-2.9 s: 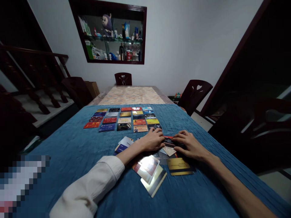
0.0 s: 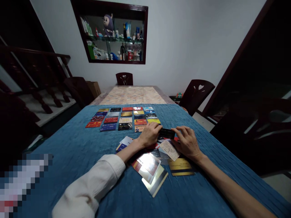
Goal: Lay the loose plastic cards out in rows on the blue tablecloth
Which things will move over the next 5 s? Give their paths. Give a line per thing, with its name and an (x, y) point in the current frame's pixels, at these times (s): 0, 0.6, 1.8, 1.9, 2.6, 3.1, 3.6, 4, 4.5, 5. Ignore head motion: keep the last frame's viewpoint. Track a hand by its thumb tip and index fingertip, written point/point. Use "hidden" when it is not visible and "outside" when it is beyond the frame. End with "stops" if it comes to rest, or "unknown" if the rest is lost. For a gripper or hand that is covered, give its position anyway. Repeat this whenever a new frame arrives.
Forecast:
black card with white text: (167, 134) (167, 135) (135, 117) (132, 115) (118, 108) (115, 108) stops
left hand: (158, 132)/(162, 129) (160, 135)/(163, 127) (128, 121)/(132, 115) (125, 120)/(129, 114) (114, 114)/(117, 109) (110, 112)/(114, 109) (110, 113)/(114, 112) stops
right hand: (173, 137)/(170, 129) (172, 138)/(171, 129) (141, 122)/(139, 114) (138, 120)/(136, 113) (124, 112)/(123, 108) (120, 111)/(119, 108) (120, 112)/(118, 110) (120, 112)/(119, 111) stops

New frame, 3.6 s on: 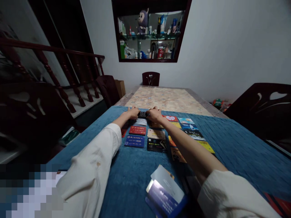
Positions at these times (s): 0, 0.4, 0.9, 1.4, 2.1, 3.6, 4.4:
red VIP card: outside outside outside outside outside outside (202, 215)
right hand: (147, 117)/(145, 114) (148, 118)/(146, 115) (147, 118)/(146, 116) (149, 116)/(148, 115) (168, 125)/(166, 126) outside outside

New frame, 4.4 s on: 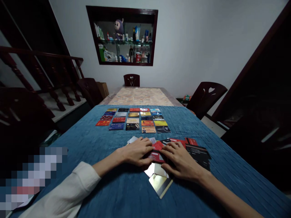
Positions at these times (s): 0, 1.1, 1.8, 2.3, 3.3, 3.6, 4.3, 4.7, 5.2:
red VIP card: (156, 157) (157, 146) (158, 144) (158, 143) (158, 144) (159, 145) (158, 144) stops
left hand: (152, 161)/(152, 155) (147, 147)/(156, 146) (150, 148)/(155, 147) (154, 147)/(159, 143) (149, 144)/(153, 144) (149, 145)/(153, 145) (149, 145)/(155, 142) (148, 144)/(154, 141) (147, 144)/(153, 140)
right hand: (162, 164)/(157, 154) (166, 149)/(161, 142) (169, 144)/(166, 144) (168, 143)/(158, 141) (168, 145)/(162, 142) (168, 145)/(162, 142) (165, 145)/(159, 140) (162, 145)/(159, 139) (162, 145)/(158, 138)

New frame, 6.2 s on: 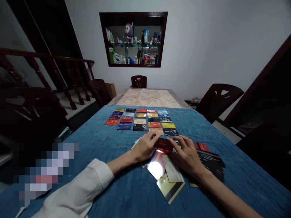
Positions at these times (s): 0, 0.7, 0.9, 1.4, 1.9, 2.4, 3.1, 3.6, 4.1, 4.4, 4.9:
red VIP card: (165, 144) (164, 144) (163, 144) (151, 138) (127, 129) (110, 128) stops
left hand: (155, 146)/(162, 136) (155, 147)/(161, 136) (155, 146)/(161, 135) (143, 141)/(151, 132) (120, 134)/(126, 126) (102, 133)/(108, 129) (100, 132)/(105, 129) (100, 131)/(103, 130) (103, 128)/(103, 129) (111, 122)/(112, 124) (140, 133)/(140, 136)
right hand: (171, 147)/(167, 138) (171, 148)/(168, 138) (170, 148)/(168, 138) (158, 143)/(156, 133) (132, 135)/(133, 127) (113, 132)/(116, 127) (110, 131)/(114, 129) (111, 130)/(114, 129) (115, 128)/(117, 126) (127, 125)/(127, 125) (156, 136)/(155, 136)

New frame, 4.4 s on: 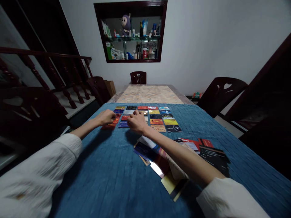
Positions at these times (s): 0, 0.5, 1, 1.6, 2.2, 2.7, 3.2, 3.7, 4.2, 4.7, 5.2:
black card with pale gold back: (176, 170) (176, 170) (176, 170) (174, 165) (175, 166) (175, 166) (176, 160) (171, 151) (170, 149) stops
left hand: (112, 120)/(112, 122) (142, 130)/(142, 134) (176, 174)/(170, 165) (169, 165)/(168, 160) (174, 177)/(171, 161) (172, 176)/(171, 162) (168, 164)/(164, 168) (163, 153)/(166, 158) (163, 151)/(169, 150) (162, 146)/(165, 148) (160, 145)/(163, 147)
right hand: (128, 123)/(128, 123) (159, 133)/(157, 133) (175, 151)/(167, 150) (179, 157)/(172, 151) (181, 173)/(170, 156) (183, 173)/(172, 160) (184, 162)/(176, 163) (181, 154)/(174, 153) (182, 153)/(173, 148) (180, 152)/(171, 142) (179, 151)/(172, 142)

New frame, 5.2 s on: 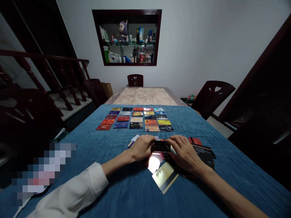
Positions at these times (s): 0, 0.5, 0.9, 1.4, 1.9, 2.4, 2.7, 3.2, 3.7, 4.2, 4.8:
black card with pale gold back: (161, 146) (161, 146) (161, 146) (156, 141) (142, 131) (136, 126) stops
left hand: (152, 144)/(155, 145) (152, 146)/(157, 140) (153, 150)/(157, 141) (148, 146)/(152, 136) (137, 136)/(140, 128) (131, 130)/(133, 125) (131, 129)/(133, 125) (131, 129)/(134, 126) (132, 129)/(134, 126) (131, 130)/(135, 128) (150, 151)/(148, 143)
right hand: (170, 149)/(164, 140) (170, 148)/(165, 140) (169, 149)/(166, 140) (164, 145)/(160, 137) (150, 137)/(146, 127) (142, 130)/(141, 125) (141, 129)/(141, 125) (142, 129)/(141, 127) (142, 128)/(141, 127) (144, 129)/(142, 126) (155, 144)/(152, 144)

